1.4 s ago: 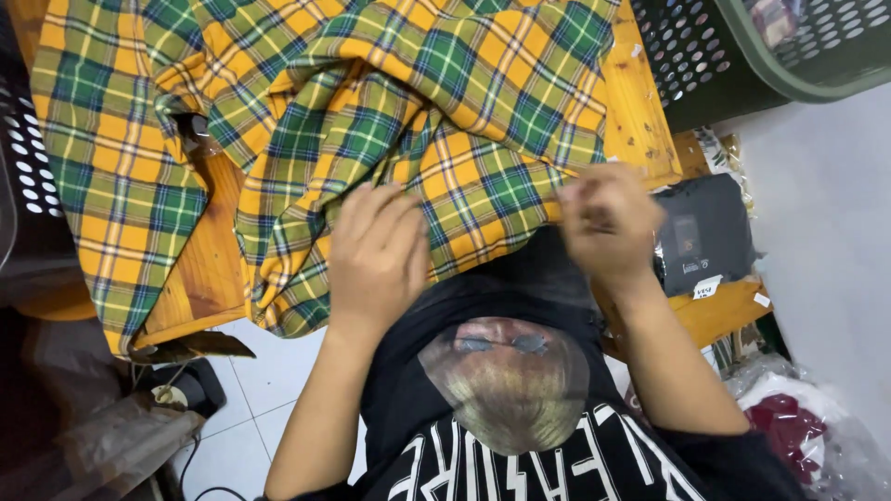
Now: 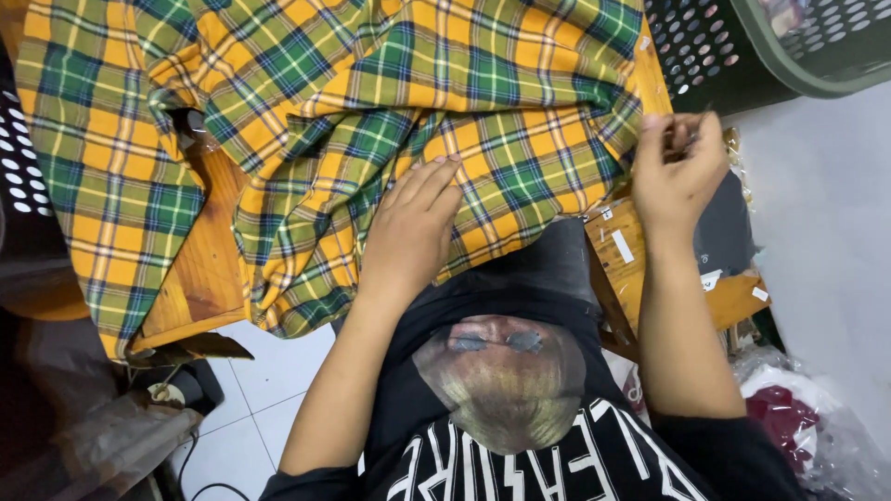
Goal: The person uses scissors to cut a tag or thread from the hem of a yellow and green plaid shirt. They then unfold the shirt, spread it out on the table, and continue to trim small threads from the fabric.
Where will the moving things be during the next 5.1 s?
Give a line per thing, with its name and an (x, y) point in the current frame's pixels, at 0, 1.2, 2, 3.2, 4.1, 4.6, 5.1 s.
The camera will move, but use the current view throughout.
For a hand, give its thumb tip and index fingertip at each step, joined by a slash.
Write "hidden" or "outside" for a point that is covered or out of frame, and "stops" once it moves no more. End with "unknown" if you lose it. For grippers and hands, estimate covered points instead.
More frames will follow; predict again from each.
yellow and green plaid shirt: (383, 111) (388, 128) (390, 126) (378, 33) (397, 64) (405, 54) (398, 59)
small black thread scissors: (682, 139) (696, 149) (697, 146) (616, 85) (649, 123) (669, 145) (638, 112)
left hand: (458, 205)/(457, 202) (435, 215)/(434, 215) (435, 215)/(433, 215) (420, 194)/(451, 163) (392, 172)/(394, 172) (363, 76)/(360, 76) (370, 34)/(364, 51)
right hand: (651, 117)/(668, 144) (667, 143)/(682, 168) (665, 146)/(680, 167) (585, 76)/(618, 80) (583, 144)/(640, 142) (638, 116)/(659, 155) (616, 100)/(638, 120)

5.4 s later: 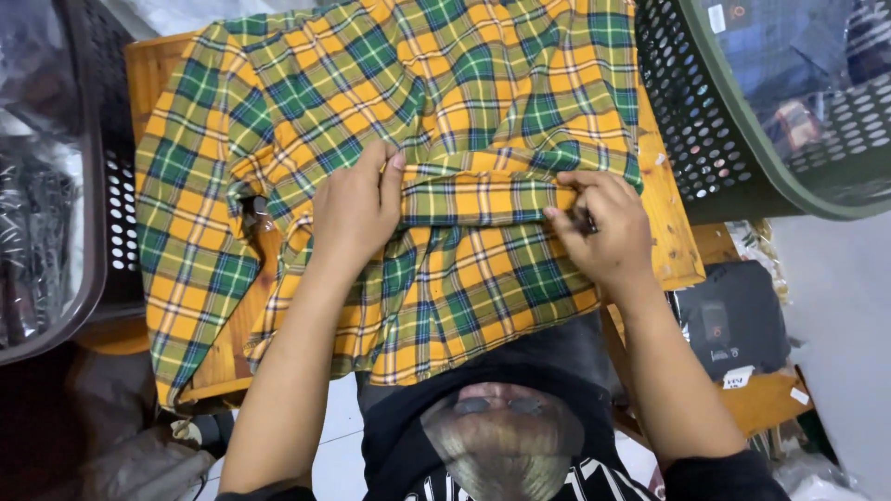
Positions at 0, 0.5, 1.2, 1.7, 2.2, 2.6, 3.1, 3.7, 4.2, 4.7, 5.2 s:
yellow and green plaid shirt: (425, 174) (425, 175) (387, 192) (389, 178) (384, 201) (402, 198) (429, 202) (467, 177) (445, 186) (440, 187) (440, 168)
small black thread scissors: (583, 220) (621, 223) (569, 217) (610, 217) (685, 208) hidden hidden hidden (445, 351) (525, 279) (526, 273)
left hand: (396, 160)/(397, 172) (285, 243)/(289, 233) (242, 343)/(235, 337) (275, 313)/(269, 320) (199, 356)/(211, 332) (212, 352)/(201, 313) (239, 407)/(266, 358) (467, 444)/(500, 415) (248, 316)/(196, 286) (170, 310)/(182, 317) (173, 429)/(142, 417)
right hand: (549, 203)/(581, 223) (590, 191)/(618, 234) (548, 199)/(579, 231) (580, 193)/(607, 232) (657, 177)/(676, 223) (760, 179)/(763, 229) (786, 221)/(787, 266) (747, 240)/(738, 268) (437, 348)/(459, 345) (493, 280)/(524, 307) (494, 277)/(524, 296)

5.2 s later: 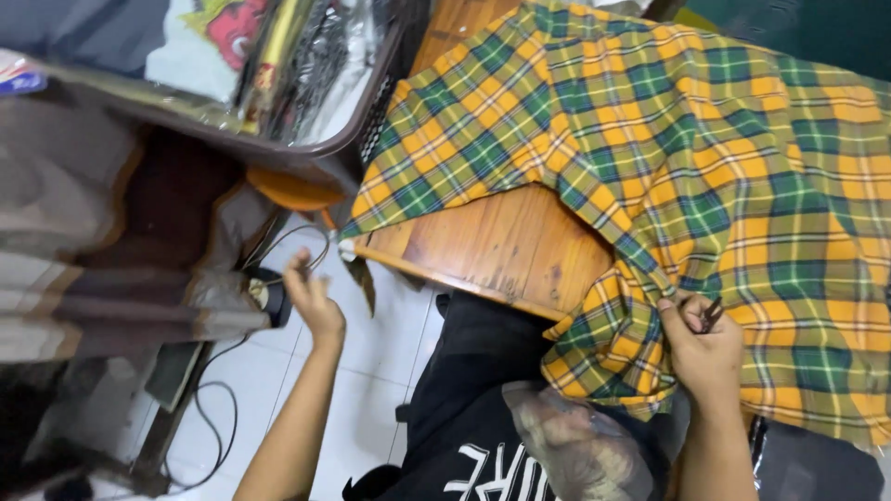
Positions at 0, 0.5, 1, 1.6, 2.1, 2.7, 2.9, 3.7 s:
yellow and green plaid shirt: (682, 188) (676, 193) (675, 204) (713, 216) (723, 227) (727, 235) (729, 238) (721, 245)
small black thread scissors: (710, 316) (706, 324) (709, 328) (684, 333) (659, 338) (644, 364) (618, 404) hidden
left hand: (324, 276)/(310, 254) (357, 271)/(366, 268) (279, 286)/(266, 241) (564, 378)/(549, 279) (595, 348)/(583, 285) (572, 333)/(580, 299) (565, 332)/(579, 298) (572, 353)/(578, 310)
right hand: (669, 305)/(698, 334) (669, 309)/(698, 345) (666, 314)/(699, 348) (568, 348)/(605, 395) (604, 323)/(647, 363) (604, 338)/(647, 386) (578, 355)/(619, 380) (603, 355)/(632, 399)

